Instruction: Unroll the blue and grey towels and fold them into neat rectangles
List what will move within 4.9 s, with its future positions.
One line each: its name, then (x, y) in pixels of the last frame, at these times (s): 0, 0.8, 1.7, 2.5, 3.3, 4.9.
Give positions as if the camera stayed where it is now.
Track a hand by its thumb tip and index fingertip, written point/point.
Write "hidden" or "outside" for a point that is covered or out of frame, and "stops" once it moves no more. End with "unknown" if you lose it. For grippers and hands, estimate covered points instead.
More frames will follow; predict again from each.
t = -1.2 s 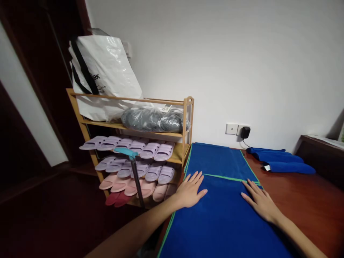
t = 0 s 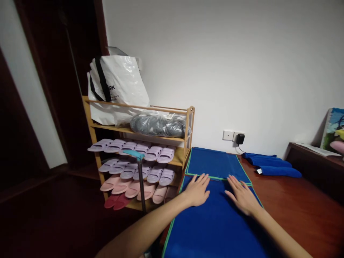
blue towel with green trim: (215, 221) (219, 219) (223, 228) (215, 221) (216, 254) (237, 220)
layered blue towels with green trim: (216, 164) (216, 164) (216, 164) (219, 166) (223, 183) (221, 163)
left hand: (211, 192)/(211, 179) (197, 192)/(196, 181) (201, 213)/(203, 193) (201, 181)/(198, 172) (195, 218)/(197, 198) (174, 159)/(173, 159)
right hand: (226, 192)/(227, 179) (243, 197)/(246, 186) (257, 224)/(251, 202) (235, 191)/(237, 181) (253, 235)/(254, 210) unknown

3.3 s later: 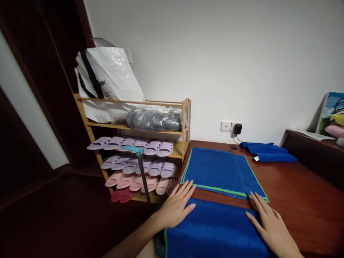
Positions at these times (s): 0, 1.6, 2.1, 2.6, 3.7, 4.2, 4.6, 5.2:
blue towel with green trim: (215, 233) (231, 202) (240, 169) (236, 172) (218, 174) (217, 174) (215, 172) (218, 172)
layered blue towels with green trim: (220, 171) (217, 151) hidden hidden hidden hidden hidden hidden
left hand: (195, 204)/(196, 186) (170, 150)/(169, 150) (169, 131)/(170, 131) (180, 122)/(179, 125) unknown

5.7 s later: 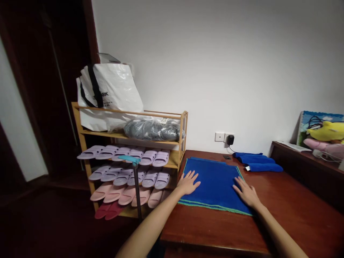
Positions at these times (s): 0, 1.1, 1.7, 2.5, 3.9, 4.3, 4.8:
blue towel with green trim: (213, 183) (214, 182) (214, 186) (212, 175) (211, 166) stops
plain blue towel with white tag: (265, 168) (265, 168) (265, 168) (265, 168) (264, 170) (255, 199) (246, 222)
right hand: (235, 186)/(237, 179) (239, 182)/(241, 178) (220, 188)/(226, 177) (217, 194)/(217, 184) (252, 175)/(251, 175) (244, 217)/(241, 204) (251, 218)/(245, 205)

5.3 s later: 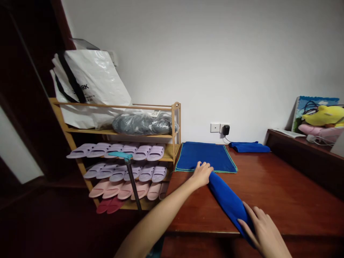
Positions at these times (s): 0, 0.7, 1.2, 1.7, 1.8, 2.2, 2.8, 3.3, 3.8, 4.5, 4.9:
plain blue towel with white tag: (230, 203) (235, 201) (233, 204) (222, 203) (219, 204) (216, 201) (208, 198) (223, 200) (241, 204) (225, 205) (228, 209)
left hand: (206, 176)/(212, 171) (238, 205)/(240, 195) (228, 204)/(228, 194) (204, 201)/(209, 203) (197, 201)/(203, 204) (222, 212)/(229, 206) (179, 211)/(187, 208) (205, 221)/(210, 205) (206, 224)/(213, 209) (229, 192)/(234, 199) (230, 200)/(231, 199)
right hand: (240, 221)/(242, 203) (242, 220)/(238, 200) (238, 215)/(229, 204) (231, 215)/(224, 206) (230, 215)/(224, 206) (231, 214)/(224, 206) (231, 213)/(225, 208) (253, 219)/(249, 210) (280, 212)/(284, 218) (225, 206)/(224, 208) (237, 205)/(233, 202)

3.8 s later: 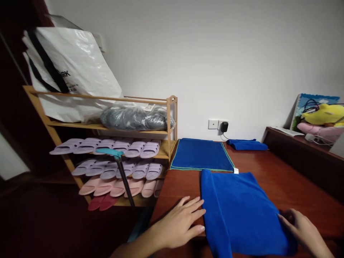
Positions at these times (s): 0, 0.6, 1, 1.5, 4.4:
plain blue towel with white tag: (242, 212) (225, 213) (229, 216) (229, 215) (224, 195)
left hand: (202, 232)/(209, 214) (227, 196)/(232, 203) (228, 204)/(229, 202) (225, 211)/(225, 209) (168, 159)/(167, 163)
right hand: (278, 214)/(282, 220) (222, 211)/(221, 212) (235, 210)/(231, 206) (234, 209)/(233, 208) (278, 170)/(277, 172)

